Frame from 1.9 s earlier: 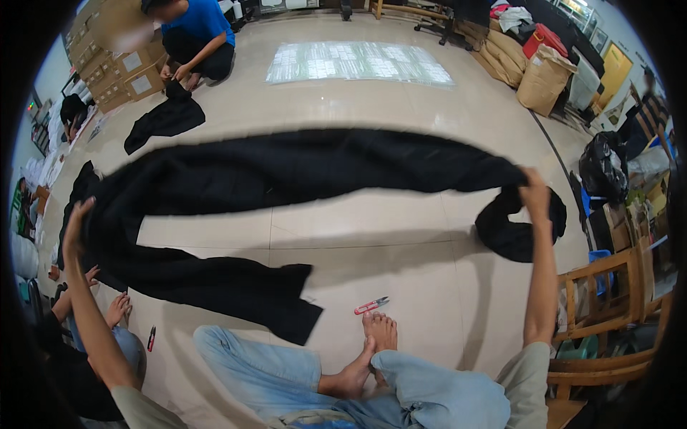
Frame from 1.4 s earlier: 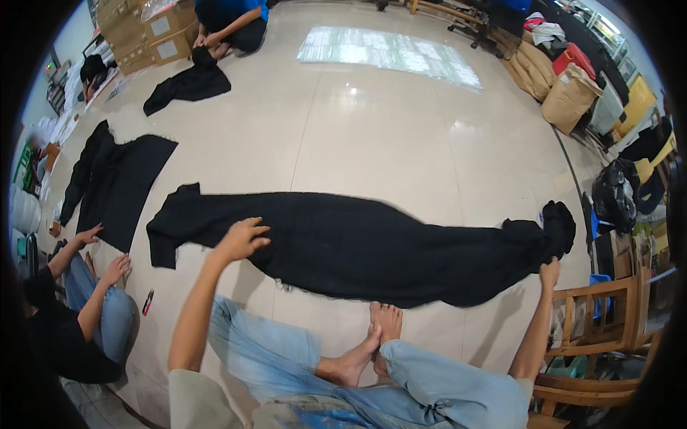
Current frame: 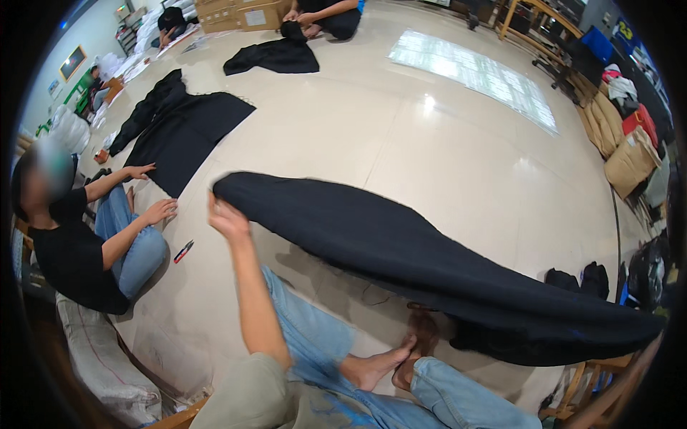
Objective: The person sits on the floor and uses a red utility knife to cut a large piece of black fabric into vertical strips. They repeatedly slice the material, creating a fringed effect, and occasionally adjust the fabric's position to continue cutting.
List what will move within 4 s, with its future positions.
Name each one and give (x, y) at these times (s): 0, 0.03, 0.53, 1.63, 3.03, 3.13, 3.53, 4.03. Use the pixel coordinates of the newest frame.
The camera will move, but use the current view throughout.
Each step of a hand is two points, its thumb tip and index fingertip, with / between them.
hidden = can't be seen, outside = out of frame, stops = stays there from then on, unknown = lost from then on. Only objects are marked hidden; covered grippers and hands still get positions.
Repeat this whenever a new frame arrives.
large black fabric: (413, 263) (418, 268) (468, 155) (456, 218) (425, 217) (426, 211) stops
red thread snips: (445, 308) (445, 308) (445, 308) (445, 308) (445, 308) (445, 308) (454, 354) (407, 257)
left hand: (208, 186)/(213, 174) (202, 168)/(206, 157) outside (307, 231)/(290, 220) (295, 218)/(297, 226) (300, 224)/(300, 230) (300, 232)/(300, 239) (295, 233)/(298, 238)

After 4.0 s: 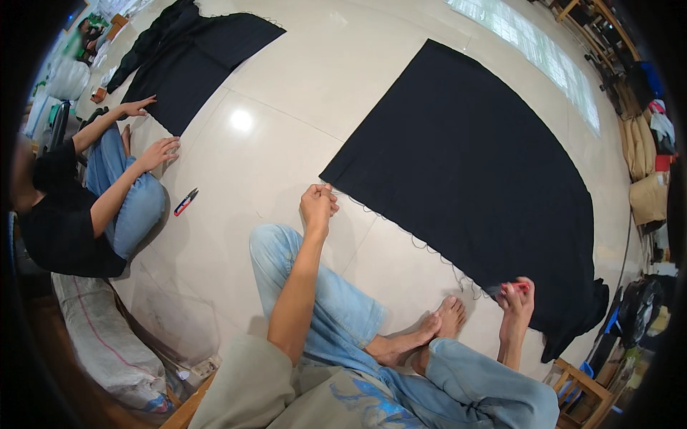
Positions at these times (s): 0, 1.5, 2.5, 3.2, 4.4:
red thread snips: (512, 287) (329, 169) (332, 177) (329, 178) (404, 183)
left hand: (329, 185)/(330, 191) (332, 190)/(335, 195) (330, 191)/(334, 196) (330, 191)/(334, 196) (352, 203)/(342, 205)
right hand: (507, 288)/(512, 281) (349, 184)/(350, 194) (343, 189)/(339, 199) (343, 192)/(342, 207) (398, 204)/(389, 222)

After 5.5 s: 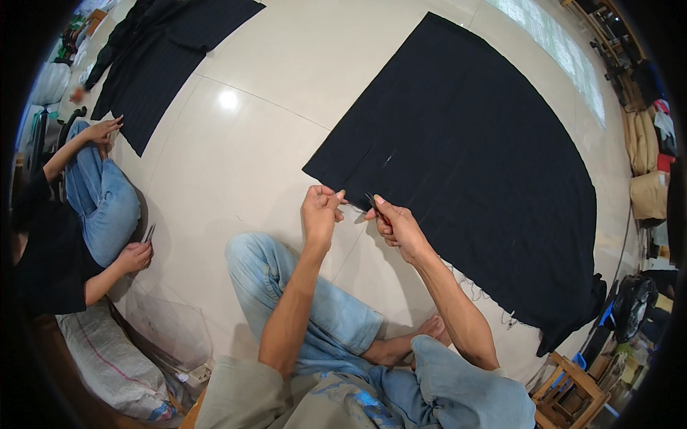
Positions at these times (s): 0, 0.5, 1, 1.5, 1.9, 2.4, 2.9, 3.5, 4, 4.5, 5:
red thread snips: (376, 208) (347, 205) (342, 204) (355, 202) (413, 228) (376, 215) (359, 217) stops
left hand: (343, 193)/(332, 192) (332, 199)/(329, 198) (332, 199)/(329, 200) (334, 200)/(332, 196) (356, 202)/(343, 196) (348, 209)/(345, 212) (344, 214)/(345, 215) stops
right hand: (375, 203)/(364, 222) (346, 201)/(347, 214) (345, 205)/(340, 205) (359, 198)/(357, 207) (411, 217)/(397, 232) (379, 211)/(372, 231) (358, 211)/(360, 232) (356, 211)/(362, 226) stops

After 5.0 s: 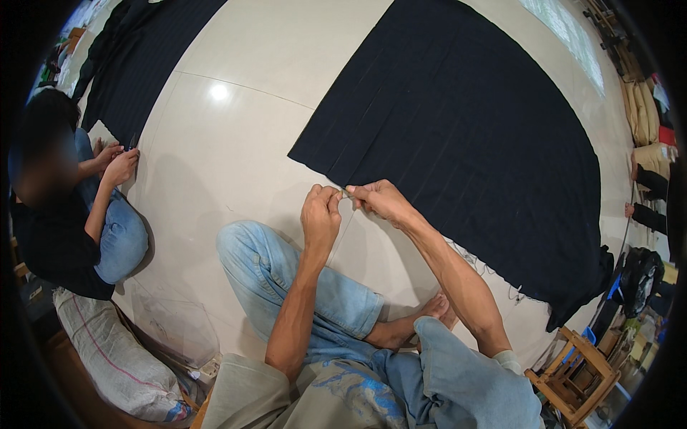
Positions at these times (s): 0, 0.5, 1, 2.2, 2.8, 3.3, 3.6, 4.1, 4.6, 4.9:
red thread snips: (350, 193) (351, 194) (377, 193) (387, 207) (370, 205) (389, 203) (448, 234) (418, 227) (386, 218) (386, 217)
left hand: (335, 193)/(336, 194) (335, 194)/(336, 195) (343, 191)/(344, 192) (356, 202)/(358, 203) (355, 204)/(358, 206) (359, 206)/(361, 207) (392, 202)/(378, 210) (378, 209)/(375, 218) (371, 220)/(375, 223) (373, 219)/(375, 224)
right hand: (348, 189)/(356, 202) (350, 190)/(356, 201) (381, 189)/(373, 202) (389, 200)/(383, 223) (369, 200)/(371, 220) (390, 199)/(387, 219) (449, 216)/(436, 234) (420, 222)/(411, 241) (386, 213)/(386, 231) (384, 212)/(386, 230)

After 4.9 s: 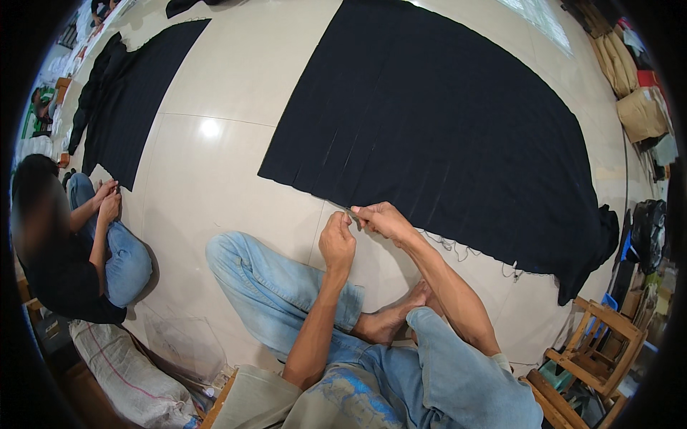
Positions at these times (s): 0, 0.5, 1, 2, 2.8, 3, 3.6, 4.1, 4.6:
red thread snips: (356, 214) (403, 213) (417, 228) (373, 218) (374, 218) (373, 218) (388, 214) (442, 240) (419, 235)
left hand: (342, 217)/(347, 222) (351, 206)/(358, 214) (372, 211)/(364, 219) (363, 219)/(367, 224) (363, 220)/(367, 226) (362, 221)/(367, 227) (367, 222)/(368, 219) (392, 215)/(381, 222) (381, 217)/(383, 222)
right hand: (353, 210)/(359, 227) (403, 208)/(397, 223) (418, 217)/(407, 230) (371, 214)/(375, 228) (372, 213)/(377, 230) (371, 214)/(377, 230) (386, 213)/(387, 223) (444, 236)/(432, 247) (423, 228)/(410, 237)

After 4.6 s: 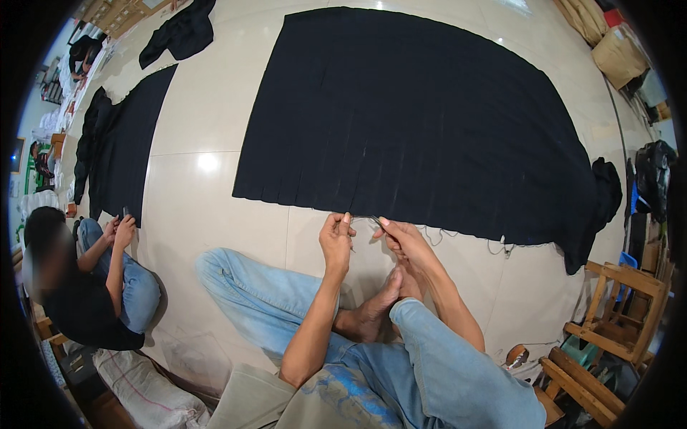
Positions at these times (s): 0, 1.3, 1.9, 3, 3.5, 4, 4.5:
red thread snips: (383, 226) (358, 222) (359, 224) (398, 232) (373, 227) (374, 227) (402, 216)
left hand: (346, 215)/(350, 220) (347, 228)/(352, 229) (348, 229)/(352, 231) (367, 224)/(369, 226) stops
right hand: (384, 218)/(376, 229) (356, 220)/(361, 232) (358, 220)/(359, 230) (398, 231)/(392, 244) (371, 223)/(375, 234) (371, 223)/(379, 236) (404, 215)/(400, 228)

